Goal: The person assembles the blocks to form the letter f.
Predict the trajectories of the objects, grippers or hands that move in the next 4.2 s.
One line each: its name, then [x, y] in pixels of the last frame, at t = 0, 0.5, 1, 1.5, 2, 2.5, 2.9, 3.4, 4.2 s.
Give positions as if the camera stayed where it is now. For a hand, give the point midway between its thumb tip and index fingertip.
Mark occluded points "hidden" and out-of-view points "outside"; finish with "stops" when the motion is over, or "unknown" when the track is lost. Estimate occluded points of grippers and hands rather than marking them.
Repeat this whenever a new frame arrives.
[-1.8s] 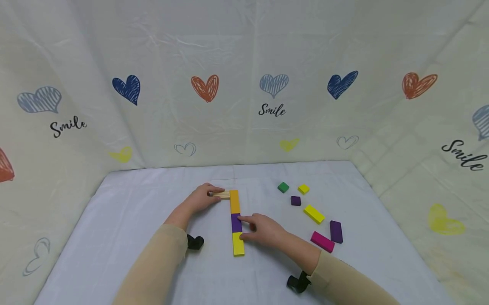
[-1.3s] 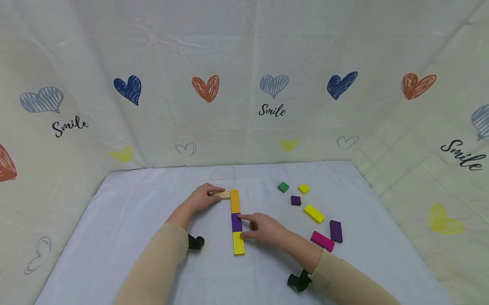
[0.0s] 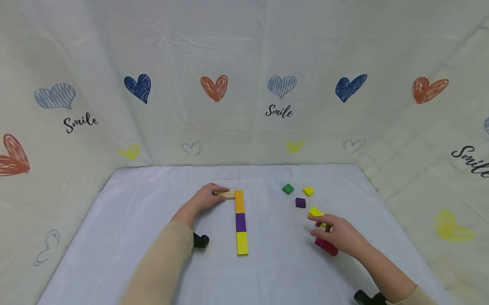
magenta rectangular block: [326, 247] [326, 247] [326, 244] [321, 233] [298, 217] [270, 201] [257, 196] [252, 194] [251, 194]
right hand: [316, 228] [330, 243] [332, 247] [328, 236] [305, 218] [277, 203] [263, 198] [258, 196] [255, 195]

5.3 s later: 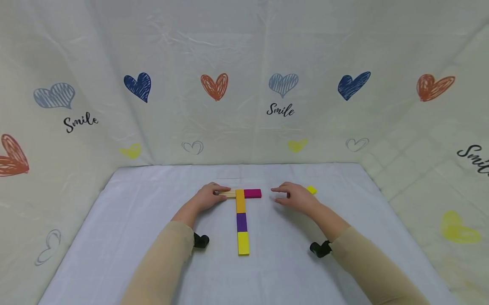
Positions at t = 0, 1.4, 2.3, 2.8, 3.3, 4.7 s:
long purple block: hidden [343, 236] [346, 231] [347, 222] [334, 209] [247, 179]
right hand: [281, 197] [349, 233] [351, 229] [354, 217] [340, 204] [252, 175]

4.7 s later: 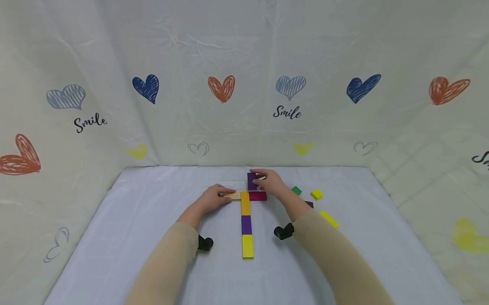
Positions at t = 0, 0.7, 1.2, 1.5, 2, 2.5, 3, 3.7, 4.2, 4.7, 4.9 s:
right hand: [258, 177] [251, 177] [250, 180] [250, 180] [250, 180] [253, 179] [271, 182] [317, 205] [331, 217] stops

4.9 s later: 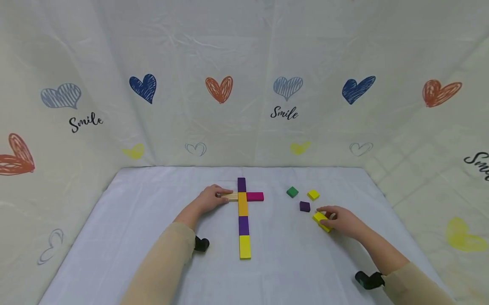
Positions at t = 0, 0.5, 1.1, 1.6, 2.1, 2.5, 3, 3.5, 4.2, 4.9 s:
long yellow block: [322, 222] [329, 225] [322, 211] [302, 196] [276, 183] [262, 176] [253, 168] [245, 169] stops
right hand: [325, 219] [331, 219] [327, 205] [310, 189] [284, 176] [270, 170] [262, 162] [254, 163] [252, 167] [251, 168]

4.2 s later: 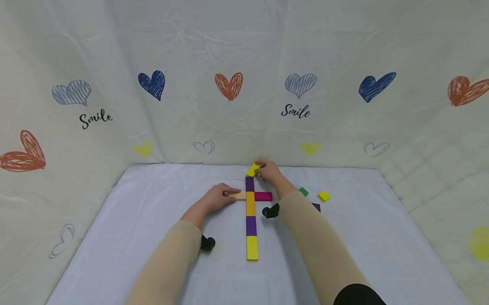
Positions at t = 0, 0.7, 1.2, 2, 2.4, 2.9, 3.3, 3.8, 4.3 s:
small green block: [303, 191] [303, 191] [303, 191] [303, 191] [303, 191] [302, 193] [302, 193] [300, 190] [286, 179]
right hand: [261, 167] [259, 168] [266, 167] [290, 181] [307, 188] [308, 194] [308, 194] [307, 190] [293, 179]

